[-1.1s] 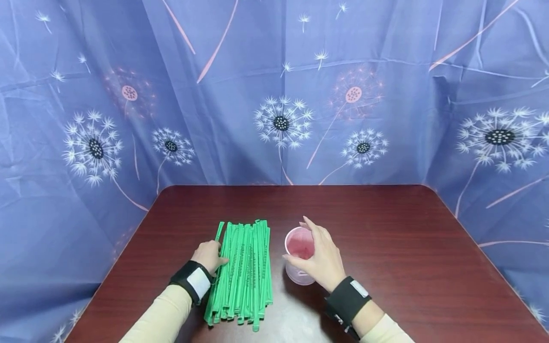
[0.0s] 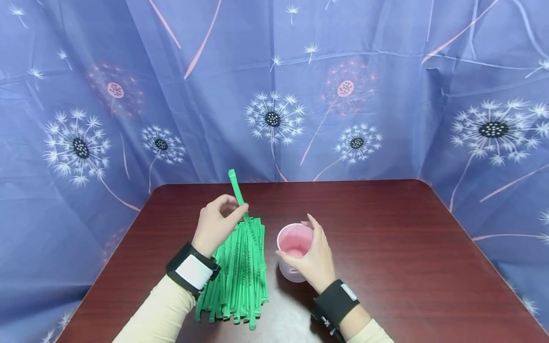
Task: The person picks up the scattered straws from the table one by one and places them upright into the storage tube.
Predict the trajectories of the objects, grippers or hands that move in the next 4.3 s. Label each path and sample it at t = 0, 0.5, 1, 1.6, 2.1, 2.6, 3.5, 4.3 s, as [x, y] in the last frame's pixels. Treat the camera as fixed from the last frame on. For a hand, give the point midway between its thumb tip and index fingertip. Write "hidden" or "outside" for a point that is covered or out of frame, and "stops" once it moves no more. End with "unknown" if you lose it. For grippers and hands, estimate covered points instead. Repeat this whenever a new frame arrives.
green wrapped straw: [246, 215] [260, 207] [275, 231] [286, 232] stops
green wrapped straw: hidden hidden [203, 259] [203, 259] [203, 260] [205, 256] [207, 249] [250, 208]
left hand: [247, 207] [258, 195] [277, 226] [273, 233] [211, 236] [210, 246] [216, 232] [248, 195]

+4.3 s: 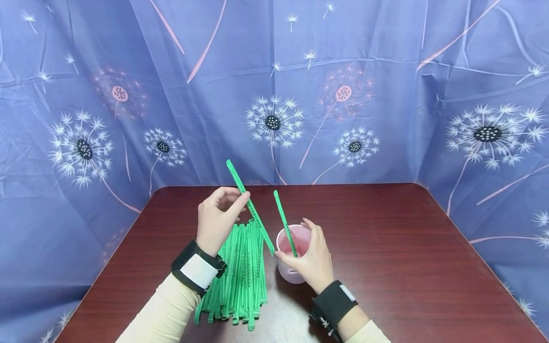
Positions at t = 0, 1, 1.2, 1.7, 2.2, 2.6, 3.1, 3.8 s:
green wrapped straw: [250, 208] [273, 227] [278, 233] stops
green wrapped straw: hidden hidden hidden hidden hidden [212, 272] [212, 273] [218, 263]
left hand: [249, 195] [270, 223] [275, 229] [275, 235] [236, 240] [224, 248] [223, 249] [225, 245]

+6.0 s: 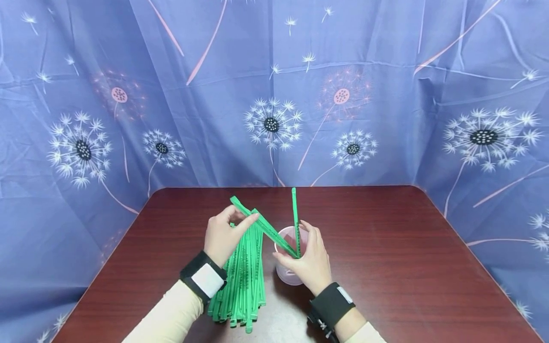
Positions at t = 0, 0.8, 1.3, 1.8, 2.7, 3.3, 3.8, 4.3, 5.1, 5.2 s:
green wrapped straw: hidden hidden hidden [215, 270] [216, 269] [219, 254] [231, 221] [233, 213] [266, 230] [268, 232]
left hand: [256, 218] [272, 238] [252, 241] [224, 247] [223, 254] [225, 240] [233, 213] [230, 199] [265, 229] [268, 231]

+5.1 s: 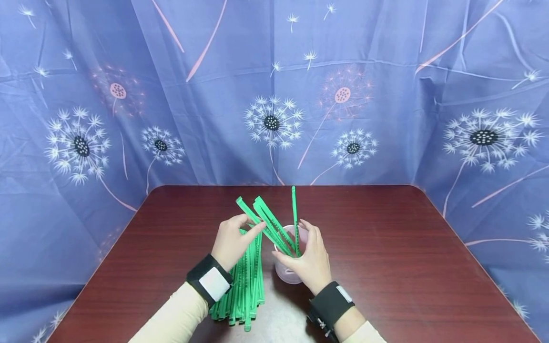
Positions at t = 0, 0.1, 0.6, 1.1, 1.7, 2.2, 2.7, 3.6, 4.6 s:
green wrapped straw: hidden hidden hidden hidden [217, 266] [215, 265] [226, 236] [243, 215] [257, 218]
left hand: [265, 228] [267, 230] [273, 238] [236, 236] [221, 249] [221, 249] [233, 222] [238, 204] [252, 211]

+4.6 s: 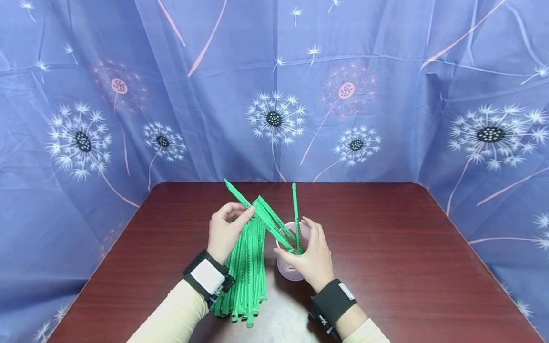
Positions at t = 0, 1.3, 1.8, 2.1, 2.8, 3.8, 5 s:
green wrapped straw: [259, 215] [277, 232] stops
green wrapped straw: hidden [226, 251] [226, 254] [226, 254] [224, 256] [234, 230] [243, 208]
left hand: [254, 208] [274, 235] [237, 235] [231, 240] [226, 243] [240, 217] [238, 196]

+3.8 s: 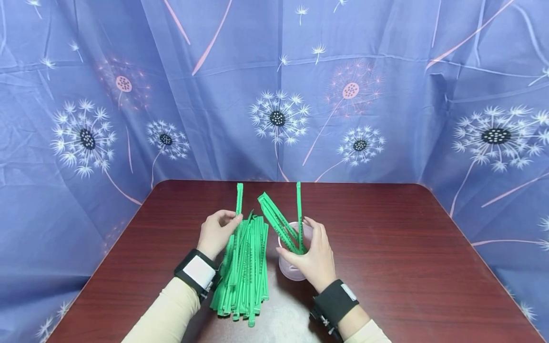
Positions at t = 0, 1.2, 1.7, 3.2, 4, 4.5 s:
green wrapped straw: [237, 229] [246, 207] [254, 211] [278, 228] stops
left hand: [242, 216] [241, 195] [249, 201] [273, 232] [234, 242] [236, 248]

